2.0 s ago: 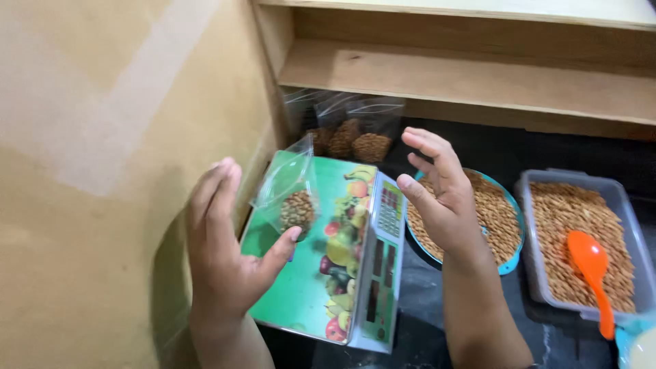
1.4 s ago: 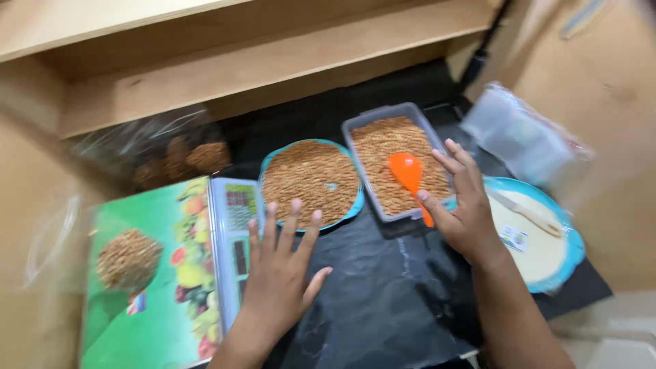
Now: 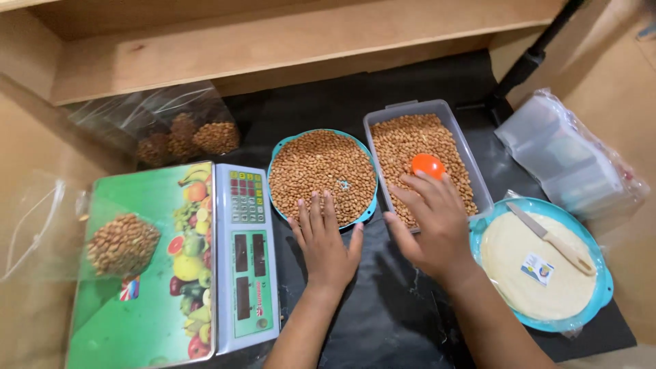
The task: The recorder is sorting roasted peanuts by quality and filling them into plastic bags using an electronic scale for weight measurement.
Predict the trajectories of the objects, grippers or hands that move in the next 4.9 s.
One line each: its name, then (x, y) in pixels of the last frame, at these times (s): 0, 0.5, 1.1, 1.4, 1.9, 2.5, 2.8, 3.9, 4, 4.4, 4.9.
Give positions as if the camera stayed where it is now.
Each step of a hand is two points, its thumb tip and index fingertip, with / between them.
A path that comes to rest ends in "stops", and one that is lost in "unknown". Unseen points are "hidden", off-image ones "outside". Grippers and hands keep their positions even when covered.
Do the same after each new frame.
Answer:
left hand: (359, 227)/(325, 194) (317, 188)/(304, 167) (329, 203)/(323, 181) (328, 204)/(312, 175) (328, 210)/(316, 180) (327, 207)/(312, 177) (325, 206)/(308, 177) (328, 184)/(323, 168) (329, 185)/(323, 168) (328, 185)/(321, 170) (329, 185)/(322, 178)
right hand: (389, 216)/(394, 186) (320, 183)/(328, 150) (339, 208)/(329, 174) (351, 188)/(345, 163) (345, 195)/(335, 177) (333, 179)/(330, 173) (333, 181)/(334, 177) (335, 182)/(337, 171) (336, 182)/(338, 171) (333, 184)/(334, 173) (335, 186)/(333, 175)

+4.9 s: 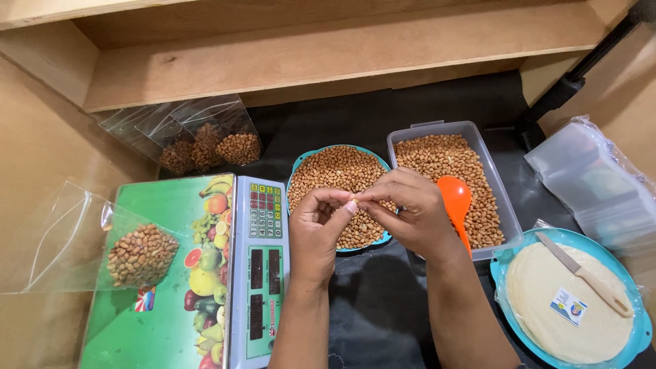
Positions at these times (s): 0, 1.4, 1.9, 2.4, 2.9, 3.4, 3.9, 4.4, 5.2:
clear zip bag of peanuts: (117, 249) (117, 249) (117, 249) (117, 249) (161, 235) (353, 228) (351, 222) (358, 230) (366, 230)
left hand: (354, 205)/(347, 198) (226, 328)/(183, 289) (190, 340)/(134, 311) (84, 308)/(56, 286) (97, 300)/(98, 282) (343, 278)/(319, 220) (366, 256)/(355, 227) (362, 251)/(362, 236) (360, 250)/(361, 234)
right hand: (361, 207)/(361, 196) (281, 259)/(271, 214) (271, 274)/(260, 228) (134, 276)/(121, 212) (160, 220)/(165, 219) (385, 215)/(383, 215) (379, 263)/(378, 220) (378, 262)/(375, 231) (379, 265)/(376, 236)

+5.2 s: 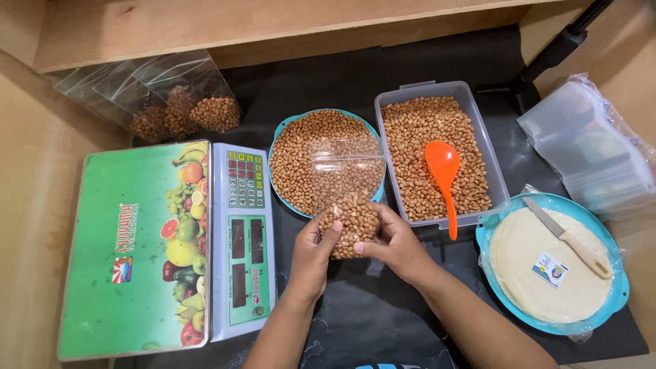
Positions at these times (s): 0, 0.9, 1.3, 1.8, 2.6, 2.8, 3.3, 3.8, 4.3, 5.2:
clear zip bag of peanuts: (347, 203) (343, 187) (340, 181) (362, 172) (364, 183) (369, 187) (365, 195) (370, 186) stops
left hand: (339, 225)/(341, 208) (350, 243)/(344, 214) (352, 240)/(346, 215) (364, 230)/(357, 202) (362, 230)/(353, 200) (364, 233)/(356, 204) (361, 231)/(358, 211) (351, 219)/(349, 199) (354, 222)/(348, 200) (358, 226)/(352, 198)
right hand: (360, 239)/(357, 209) (363, 237)/(362, 202) (366, 243)/(369, 196) (384, 232)/(391, 181) (384, 230)/(386, 189) (383, 230)/(385, 192) (380, 232)/(379, 203) (398, 220)/(388, 195) (393, 222)/(386, 194) (382, 231)/(382, 198)

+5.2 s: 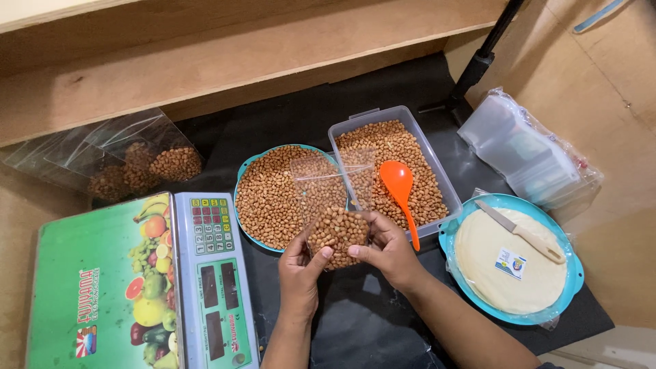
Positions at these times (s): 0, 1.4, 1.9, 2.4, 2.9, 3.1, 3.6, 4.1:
left hand: (329, 249)/(321, 223) (326, 246)/(320, 226) (331, 248)/(324, 226) (335, 251)/(324, 226) (335, 254)/(327, 229) (337, 255)/(326, 229) (337, 254)/(330, 233) (323, 248)/(316, 230)
right hand: (351, 249)/(348, 219) (366, 233)/(351, 214) (368, 233)/(354, 214) (355, 247)/(347, 217) (352, 252)/(344, 219) (352, 254)/(345, 221) (350, 255)/(343, 224) (357, 241)/(353, 214)

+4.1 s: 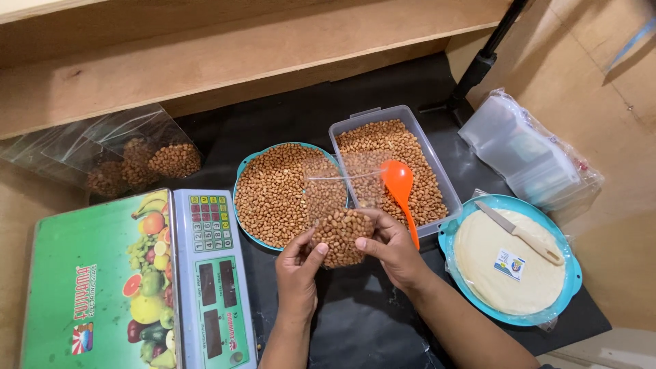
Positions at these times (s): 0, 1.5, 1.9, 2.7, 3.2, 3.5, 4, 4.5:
clear zip bag of peanuts: (343, 214) (340, 215) (345, 205) (323, 197) (328, 190) stops
left hand: (324, 248)/(317, 230) (328, 249)/(319, 228) (341, 252)/(333, 227) (327, 251)/(317, 223) (333, 252)/(326, 225) stops
right hand: (358, 241)/(354, 214) (360, 237)/(361, 221) (363, 234)/(362, 211) (348, 258)/(346, 217) (354, 249)/(352, 213) stops

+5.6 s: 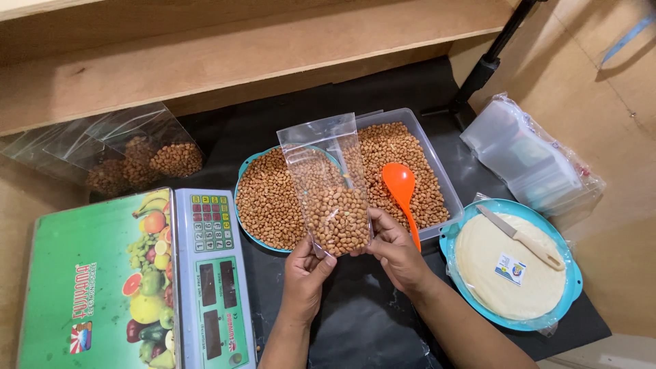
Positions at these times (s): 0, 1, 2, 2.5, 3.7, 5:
clear zip bag of peanuts: (330, 191) (325, 188) (326, 189) (327, 188) (344, 198) (336, 211)
left hand: (334, 257)/(326, 225) (321, 245)/(327, 222) (336, 256)/(325, 222) (338, 255)/(326, 221) (345, 263)/(333, 224) (333, 253)/(331, 233)
right hand: (366, 241)/(356, 213) (367, 230)/(355, 209) (360, 247)/(354, 210) (358, 249)/(355, 210) (356, 251)/(353, 209) (349, 256)/(343, 223)

